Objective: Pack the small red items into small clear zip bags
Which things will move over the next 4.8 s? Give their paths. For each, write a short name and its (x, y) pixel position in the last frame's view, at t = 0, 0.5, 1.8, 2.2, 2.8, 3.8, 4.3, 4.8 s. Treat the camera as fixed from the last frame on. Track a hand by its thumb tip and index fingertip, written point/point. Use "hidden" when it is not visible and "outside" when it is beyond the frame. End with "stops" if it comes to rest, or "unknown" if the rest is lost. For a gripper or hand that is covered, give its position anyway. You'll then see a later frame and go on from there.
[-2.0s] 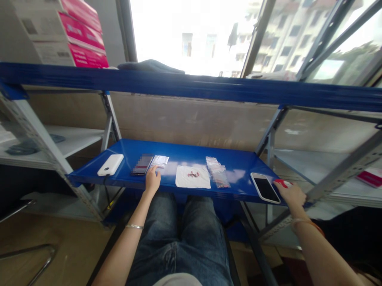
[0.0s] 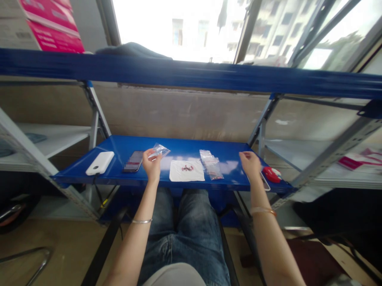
small clear zip bag: (159, 152) (175, 156) (179, 168) (177, 167) (180, 165) (178, 174) (173, 171) (174, 171)
left hand: (161, 154)/(153, 150) (174, 164)/(173, 158) (178, 170)/(178, 175) (174, 167)/(174, 170) (182, 170)/(182, 172) (184, 180)/(180, 166) (179, 171)/(174, 164) (180, 173)/(175, 163)
right hand: (238, 154)/(242, 156) (177, 165)/(174, 168) (180, 171)/(181, 177) (181, 170)/(183, 173) (182, 170)/(180, 168) (184, 175)/(181, 171) (193, 173)/(194, 168) (191, 173)/(192, 168)

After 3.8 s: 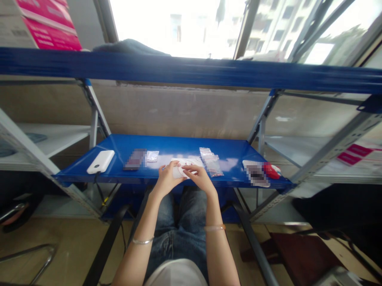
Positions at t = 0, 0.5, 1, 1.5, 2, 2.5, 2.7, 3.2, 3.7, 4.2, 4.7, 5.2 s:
left hand: (185, 177)/(181, 163) (180, 169)/(175, 161) (180, 170)/(175, 161) (183, 177)/(180, 164) (182, 172)/(179, 163) (178, 168)/(174, 162) (178, 168)/(174, 162) (180, 170)/(176, 163) (183, 173)/(179, 164) (180, 170)/(176, 162) (182, 174)/(177, 163) (178, 171)/(174, 163)
right hand: (185, 172)/(182, 168) (194, 170)/(195, 165) (192, 170)/(193, 166) (193, 168)/(193, 169) (182, 163)/(182, 163) (189, 171)/(188, 167) (191, 169)/(190, 166) (193, 168)/(193, 168) (186, 163)/(186, 162) (188, 168)/(188, 168) (185, 163)/(185, 163) (193, 166)/(193, 165)

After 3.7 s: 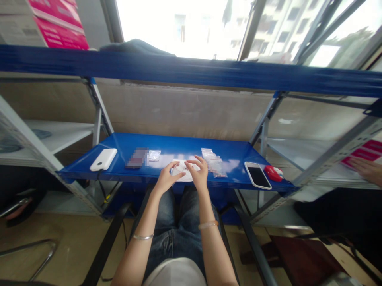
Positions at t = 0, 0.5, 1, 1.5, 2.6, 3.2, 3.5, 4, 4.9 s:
left hand: (185, 173)/(181, 163) (182, 170)/(178, 162) (184, 173)/(179, 163) (180, 170)/(176, 162) (183, 173)/(178, 163) (181, 172)/(177, 163) (181, 171)/(176, 163) (183, 172)/(179, 162) (176, 165)/(174, 165)
right hand: (188, 163)/(188, 162) (189, 168)/(189, 168) (187, 162)/(187, 163) (194, 166)/(195, 165) (191, 164)/(191, 164) (190, 169)/(189, 166) (192, 168)/(192, 168) (183, 163)/(183, 165) (185, 166)/(185, 164)

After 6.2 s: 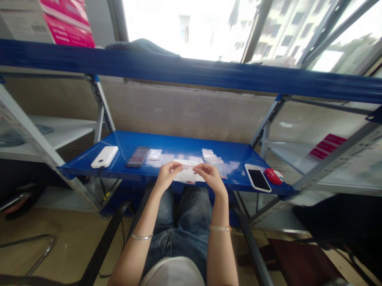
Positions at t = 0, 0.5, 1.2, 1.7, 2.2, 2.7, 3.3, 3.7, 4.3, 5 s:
small clear zip bag: (188, 174) (189, 173) (206, 184) (212, 178) (220, 167) (217, 163) stops
small clear zip bag: (155, 154) (155, 154) (155, 154) (155, 154) (155, 154) (155, 154) (155, 155) (156, 159) (156, 161) (163, 155)
left hand: (184, 167)/(183, 167) (186, 167)/(185, 169) (204, 177)/(205, 181) (211, 170)/(211, 173) (217, 160)/(217, 162) (206, 151)/(206, 151) (158, 160)/(154, 158) (155, 164)/(155, 165) (154, 168)/(153, 165) (164, 161)/(158, 159)
right hand: (195, 169)/(194, 170) (193, 169)/(193, 171) (206, 180)/(205, 181) (215, 170)/(211, 170) (224, 171)/(231, 165) (216, 172)/(219, 170) (227, 172)/(228, 167) (208, 166)/(204, 161) (206, 165)/(203, 161) (180, 167)/(178, 168)

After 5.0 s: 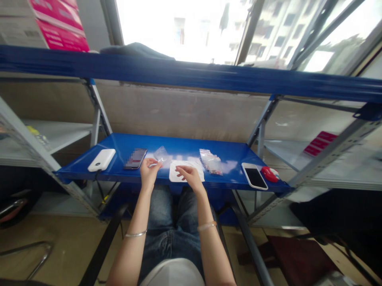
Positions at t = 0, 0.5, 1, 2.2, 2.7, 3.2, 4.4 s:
small clear zip bag: (160, 156) (176, 154) (177, 163) (181, 169) (180, 175) (175, 170) (177, 171)
left hand: (162, 162)/(155, 161) (177, 166)/(179, 163) (176, 164)/(177, 165) (178, 177)/(185, 162) (186, 183)/(184, 167) (180, 173)/(174, 162) (182, 175)/(177, 164)
right hand: (178, 168)/(175, 168) (180, 164)/(179, 167) (180, 164)/(178, 168) (181, 176)/(181, 168) (180, 175)/(179, 171) (191, 170)/(191, 165) (185, 164)/(184, 164)

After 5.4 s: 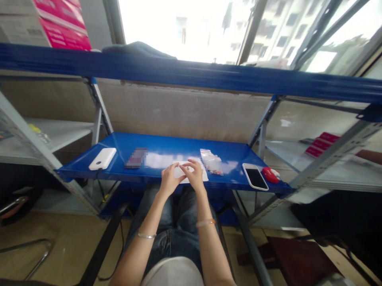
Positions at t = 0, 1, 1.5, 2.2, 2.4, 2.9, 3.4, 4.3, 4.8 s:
right hand: (183, 165)/(183, 166) (186, 171)/(185, 170) (187, 166)/(187, 166) (189, 172)/(189, 172) (189, 168)/(189, 169) (185, 167)/(186, 165) (187, 170)/(186, 168) (192, 170)/(192, 170) (189, 164)/(188, 164)

